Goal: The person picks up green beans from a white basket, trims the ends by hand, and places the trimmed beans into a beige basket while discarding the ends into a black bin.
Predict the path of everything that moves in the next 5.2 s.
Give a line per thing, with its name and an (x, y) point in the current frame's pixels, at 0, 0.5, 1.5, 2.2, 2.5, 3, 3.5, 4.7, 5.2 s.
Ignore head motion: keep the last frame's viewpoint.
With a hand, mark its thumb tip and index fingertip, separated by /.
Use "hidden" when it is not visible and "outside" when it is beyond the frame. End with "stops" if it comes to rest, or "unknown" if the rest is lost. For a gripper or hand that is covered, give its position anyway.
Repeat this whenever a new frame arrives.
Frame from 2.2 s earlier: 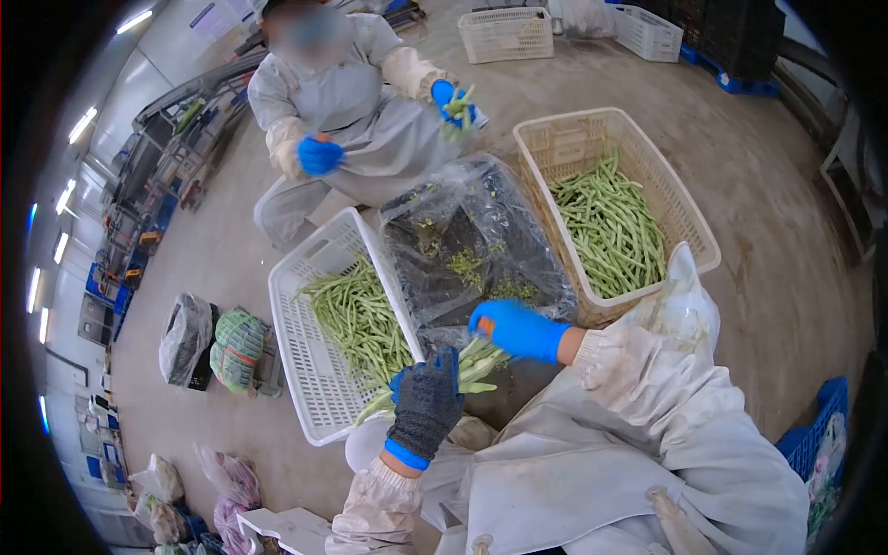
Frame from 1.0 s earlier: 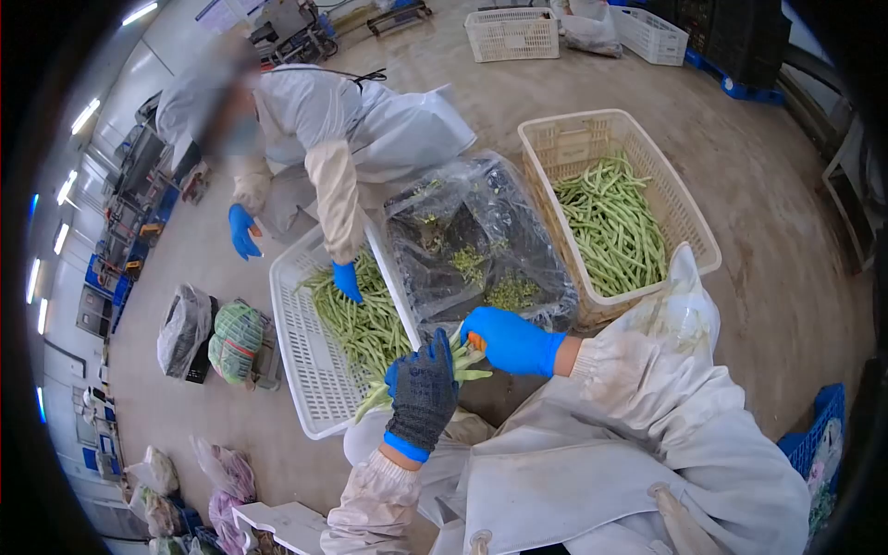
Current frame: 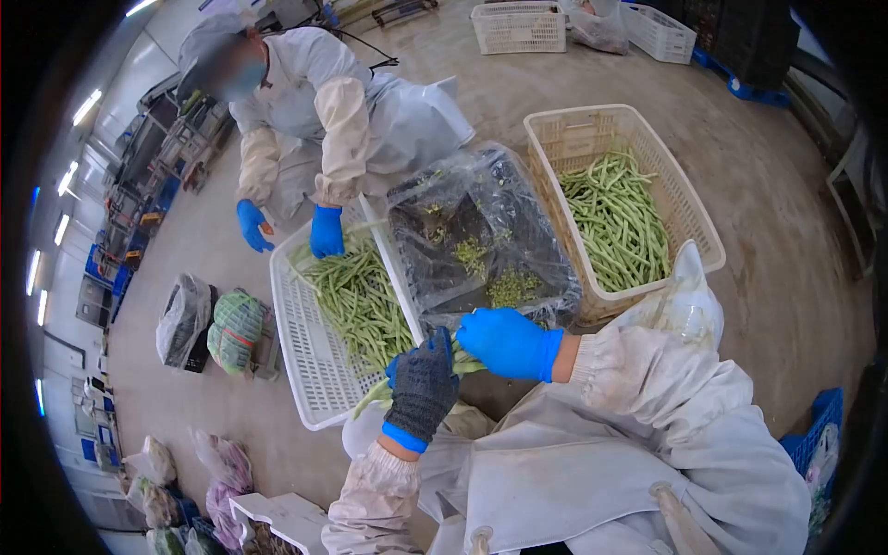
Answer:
bunch of green beans: (436, 366) (424, 355) (414, 333) (411, 335) (423, 343) (395, 348) (400, 347) (398, 349) (445, 354)
left hand: (451, 376)/(441, 330) (436, 372)/(422, 334) (421, 342)/(424, 310) (404, 331)/(412, 312) (420, 338)/(433, 319) (381, 337)/(386, 319) (381, 337)/(385, 322) (390, 358)/(394, 314) (440, 368)/(460, 324)
right hand: (471, 354)/(471, 345) (485, 350)/(469, 341) (538, 242)/(533, 203) (472, 366)/(464, 357) (470, 371)/(466, 365) (563, 197)/(556, 176) (469, 347)/(461, 336) (449, 363)/(436, 351) (400, 274)/(400, 269)

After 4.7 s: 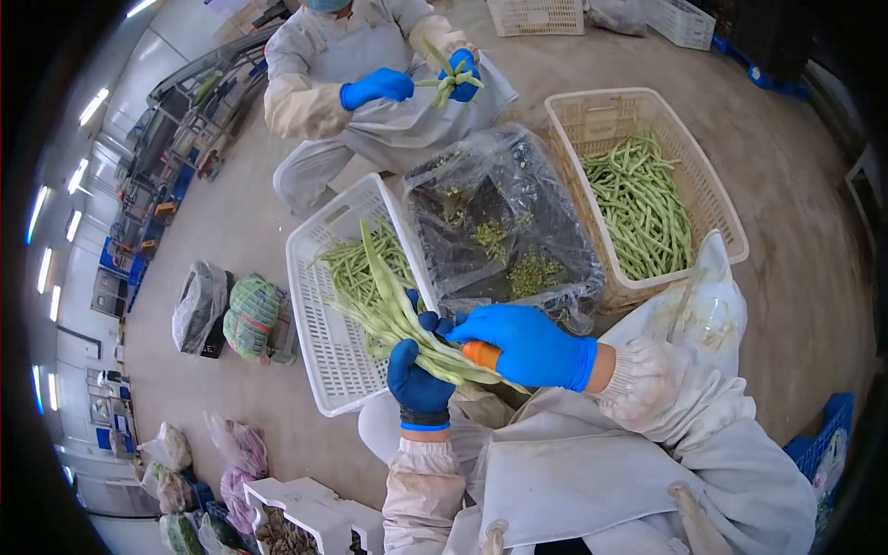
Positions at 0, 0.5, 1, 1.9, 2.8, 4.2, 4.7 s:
bunch of green beans: (416, 337) (464, 342) (480, 349) (458, 351) (420, 333) (419, 344) (461, 337)
left hand: (408, 346)/(412, 301) (459, 358)/(480, 312) (480, 349)/(486, 313) (448, 344)/(454, 313) (378, 327)/(385, 314) (379, 333)/(377, 300) (467, 334)/(474, 305)
right hand: (469, 353)/(456, 340) (419, 260)/(419, 254) (430, 300)/(434, 301) (492, 353)/(487, 344) (490, 338)/(478, 336) (501, 339)/(488, 332) (521, 222)/(514, 214)

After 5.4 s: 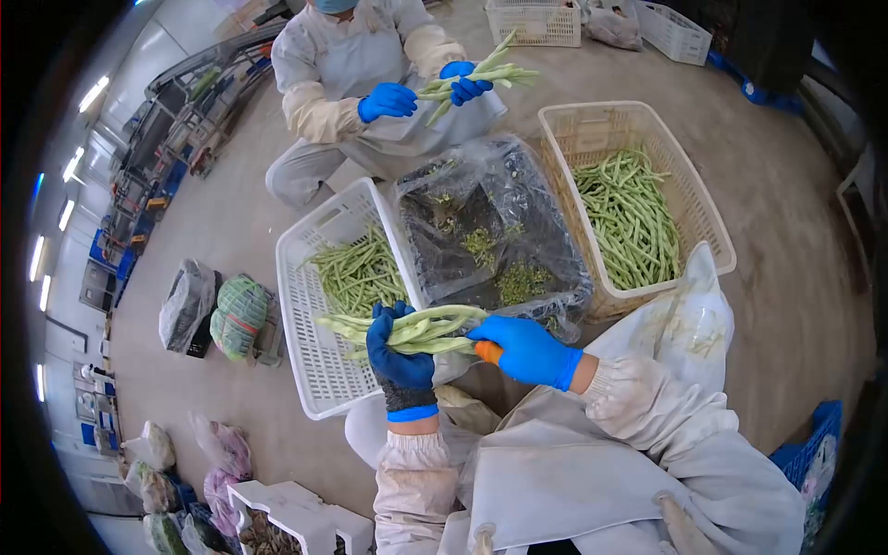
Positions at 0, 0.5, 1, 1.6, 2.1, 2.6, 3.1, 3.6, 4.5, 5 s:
bunch of green beans: (407, 332) (395, 333) (402, 324) (403, 326) (400, 305) (430, 296) (439, 308) (541, 243) hidden hidden
left hand: (379, 320)/(384, 308) (365, 321)/(352, 304) (363, 319)/(361, 307) (370, 315)/(363, 302) (361, 302)/(366, 295) (379, 302)/(390, 287) (391, 299)/(399, 261) (531, 240)/(529, 206) (429, 254)/(427, 239) (379, 367)/(380, 365)
right hand: (483, 348)/(470, 337) (531, 312)/(527, 310) (495, 312)/(478, 291) (503, 324)/(495, 318) (473, 326)/(463, 309) (483, 308)/(477, 299) (554, 248)/(547, 225) (584, 260)/(559, 229) (614, 227)/(605, 210) (490, 310)/(486, 297)

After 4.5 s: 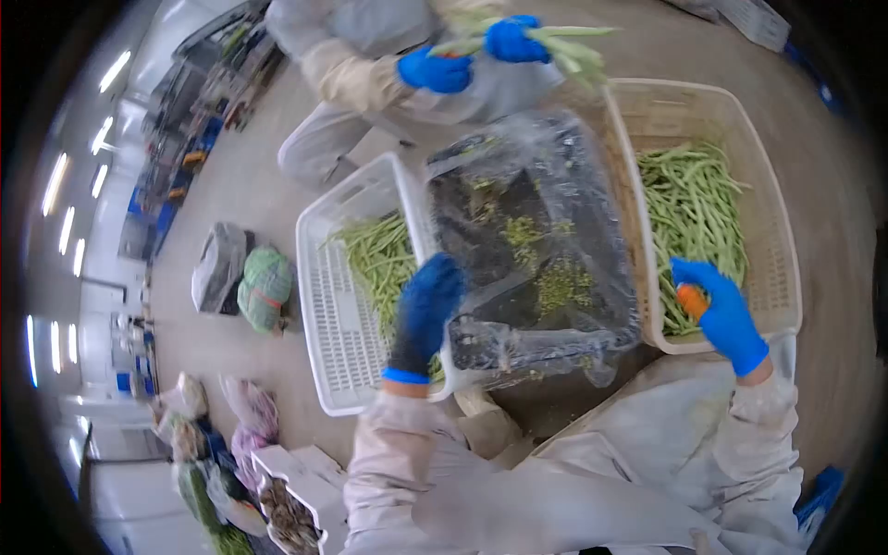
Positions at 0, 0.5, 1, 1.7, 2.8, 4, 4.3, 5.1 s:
bunch of green beans: hidden hidden (418, 357) (351, 346) (406, 426) (440, 428) (457, 432) (419, 455)
left hand: (446, 284)/(447, 259) (401, 362)/(402, 356) (418, 350)/(418, 341) (350, 363)/(345, 354) (421, 464)/(434, 424) (467, 447)/(474, 405) (488, 450)/(491, 422) (442, 489)/(458, 430)
right hand: (685, 291)/(679, 263) (518, 343)/(516, 325) (515, 346)/(509, 328) (514, 347)/(512, 335) (529, 355)/(494, 328) (505, 438)/(490, 442) (503, 421)/(489, 417) (468, 474)/(425, 453)

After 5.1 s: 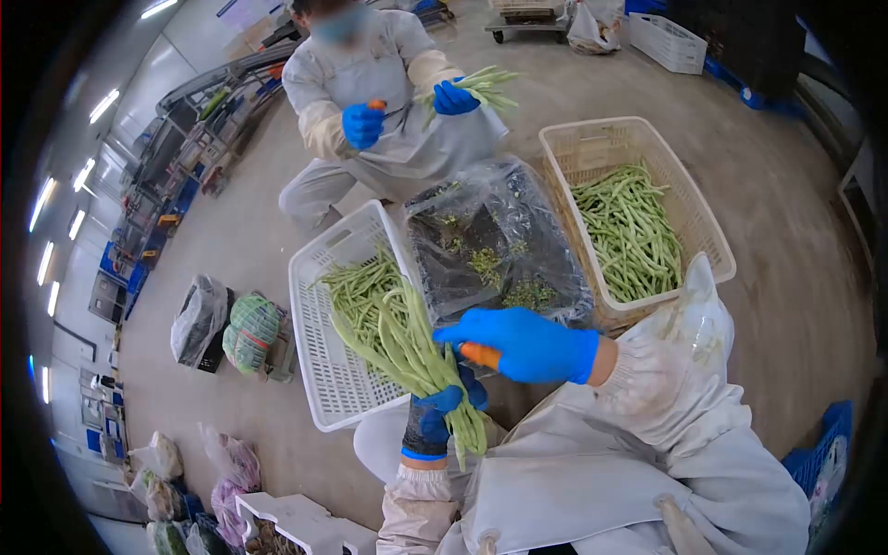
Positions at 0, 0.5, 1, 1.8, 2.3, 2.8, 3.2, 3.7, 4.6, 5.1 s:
bunch of green beans: (431, 372) (448, 366) (443, 373) (446, 378) (457, 379) (464, 377) (467, 380) (474, 373) (479, 377) (449, 372)
left hand: (456, 393)/(461, 351) (475, 386)/(473, 361) (465, 395)/(475, 358) (465, 403)/(476, 364) (473, 409)/(481, 371) (482, 402)/(489, 366) (485, 401)/(489, 371) (492, 396)/(491, 385) (496, 404)/(498, 386) (465, 368)/(457, 336)
right hand: (478, 353)/(444, 328) (484, 346)/(478, 341) (485, 348)/(453, 339) (506, 274)/(488, 247) (495, 307)/(470, 301) (509, 296)/(506, 296) (515, 295)/(493, 283) (536, 286)/(525, 276) (520, 294)/(510, 287) (540, 270)/(528, 274)

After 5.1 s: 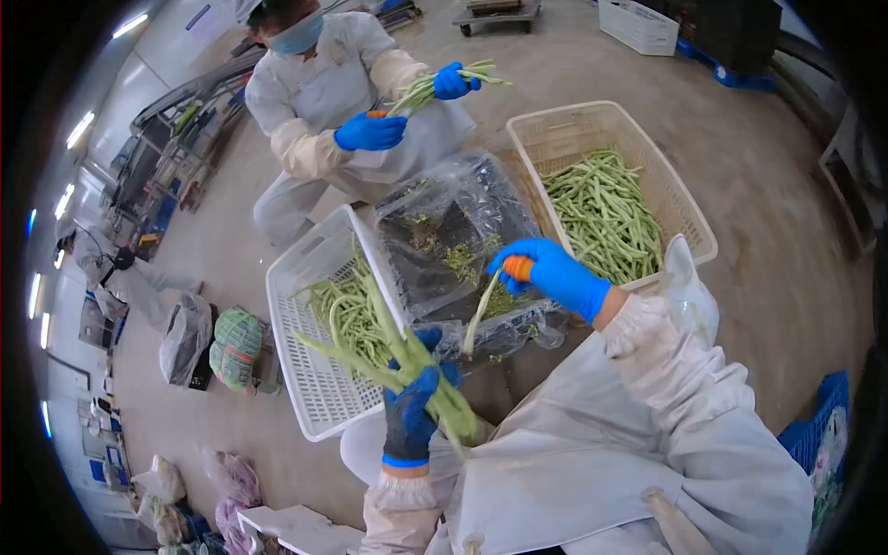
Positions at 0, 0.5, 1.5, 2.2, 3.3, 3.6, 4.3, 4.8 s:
bunch of green beans: (420, 377) (422, 376) (428, 395) (443, 391) (447, 384) (443, 391) (442, 391) (437, 383)
left hand: (436, 373)/(426, 340) (443, 369)/(437, 342) (417, 428)/(456, 378) (467, 428)/(481, 382) (464, 416)/(464, 386) (469, 418)/(472, 373) (465, 409)/(467, 387) (459, 402)/(454, 373)
right hand: (506, 266)/(494, 271) (473, 338)/(465, 340) (423, 331)/(403, 307) (515, 200)/(505, 192) (501, 248)/(491, 239) (475, 305)/(452, 293) (466, 386)/(459, 382) (481, 307)/(464, 296)

